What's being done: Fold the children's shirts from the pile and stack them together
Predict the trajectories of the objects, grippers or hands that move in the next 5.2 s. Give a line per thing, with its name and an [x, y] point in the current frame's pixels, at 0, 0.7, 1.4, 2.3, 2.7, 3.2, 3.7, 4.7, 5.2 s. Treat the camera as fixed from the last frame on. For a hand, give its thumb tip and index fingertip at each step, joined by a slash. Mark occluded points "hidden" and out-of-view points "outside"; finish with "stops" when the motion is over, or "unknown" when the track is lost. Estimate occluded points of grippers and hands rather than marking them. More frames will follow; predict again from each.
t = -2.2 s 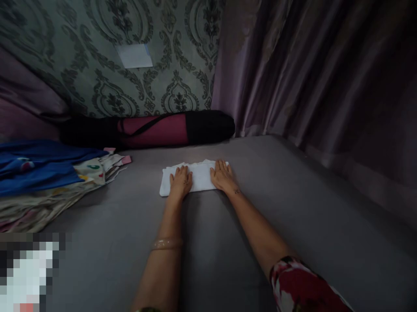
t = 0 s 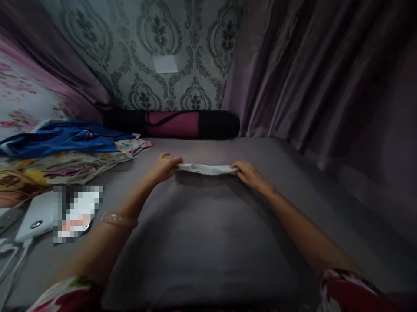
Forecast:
white folded children's shirt: [207, 169] [204, 179] stops
left hand: [177, 167]/[183, 164] [187, 179]/[193, 173] [201, 174]/[200, 167] [187, 173]/[186, 167] [197, 178]/[194, 171] [190, 176]/[186, 168] [182, 175]/[180, 169] [169, 167]/[168, 164] [169, 168]/[168, 164]
right hand: [236, 170]/[230, 168] [221, 178]/[215, 172] [204, 174]/[204, 166] [199, 176]/[201, 167] [205, 175]/[207, 168] [212, 173]/[216, 166] [218, 171]/[225, 165] [204, 174]/[206, 167] [195, 174]/[198, 166]

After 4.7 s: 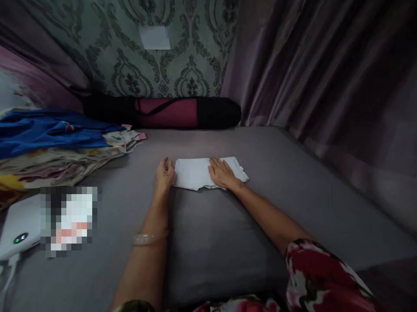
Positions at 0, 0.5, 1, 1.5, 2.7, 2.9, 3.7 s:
left hand: [170, 163]/[168, 158] [170, 163]/[168, 159] [169, 163]/[168, 158] [168, 163]/[167, 158] [197, 171]/[196, 164] [198, 168]/[195, 161] [190, 170]/[184, 162]
right hand: [209, 168]/[210, 160] [199, 169]/[201, 160] [187, 171]/[191, 160] [176, 172]/[180, 162] [200, 171]/[199, 162] [206, 167]/[208, 158] [216, 163]/[221, 157]

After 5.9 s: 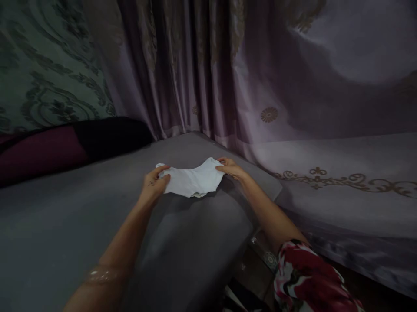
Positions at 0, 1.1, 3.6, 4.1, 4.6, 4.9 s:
white folded children's shirt: [192, 180] [223, 165] [210, 169] stops
blue Pepsi T-shirt: outside outside outside outside outside [23, 190]
left hand: [171, 176]/[169, 166] [213, 176]/[207, 168] unknown

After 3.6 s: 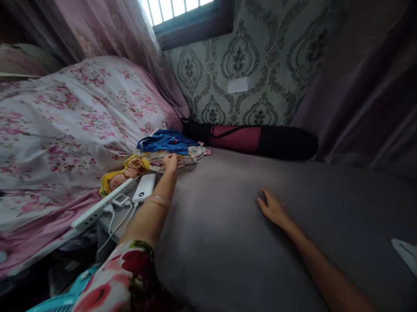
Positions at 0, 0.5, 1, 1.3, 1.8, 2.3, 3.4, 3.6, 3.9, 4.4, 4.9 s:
blue Pepsi T-shirt: [168, 142] [168, 142] [179, 140] [230, 154] [239, 185] [250, 179] [254, 202] [255, 206] [254, 203] [256, 205] [257, 205]
right hand: [260, 198]/[260, 190] [258, 201]/[258, 195] [258, 201]/[256, 195] [260, 201]/[259, 192] [262, 192]/[260, 190] [237, 209]/[235, 197] [298, 208]/[293, 203] [272, 197]/[267, 192] [276, 192]/[275, 197] [275, 198]/[280, 201] [274, 202]/[285, 204]

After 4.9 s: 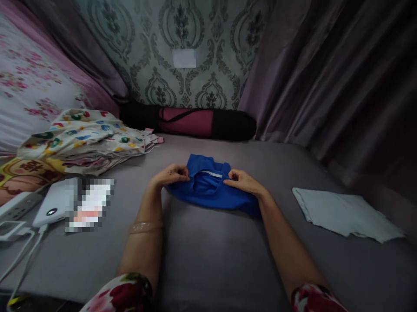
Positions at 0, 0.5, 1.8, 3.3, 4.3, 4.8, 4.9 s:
blue Pepsi T-shirt: [211, 186] [213, 182] [223, 137] [219, 134] [210, 201] [212, 217] [212, 216]
left hand: [192, 179]/[187, 178] [183, 154]/[179, 154] [185, 56]/[184, 59] [189, 59]/[190, 61] [170, 79]/[171, 90] [195, 155]/[195, 157] [195, 155]/[195, 156]
right hand: [223, 181]/[232, 180] [235, 163]/[233, 162] [285, 84]/[277, 88] [278, 74]/[269, 76] [286, 102]/[276, 114] [237, 161]/[237, 163] [237, 161]/[236, 162]

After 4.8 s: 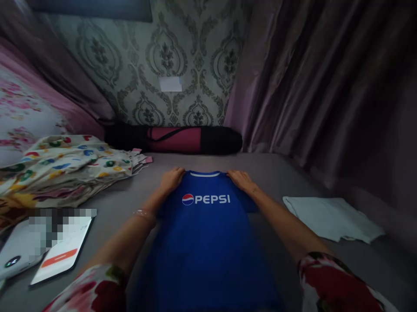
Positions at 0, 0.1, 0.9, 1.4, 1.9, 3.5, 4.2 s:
blue Pepsi T-shirt: [207, 238] [207, 237] [204, 215] [203, 217] [204, 214] [203, 212] [204, 210]
left hand: [185, 173]/[185, 174] [185, 172]/[185, 173] [181, 168]/[176, 174] [172, 171]/[169, 172] [210, 168]/[208, 170] [163, 175]/[159, 175] [159, 236]/[152, 228]
right hand: [227, 175]/[227, 177] [227, 175]/[227, 176] [222, 166]/[222, 170] [214, 170]/[218, 169] [241, 173]/[242, 177] [245, 175]/[246, 176] [250, 215]/[249, 214]

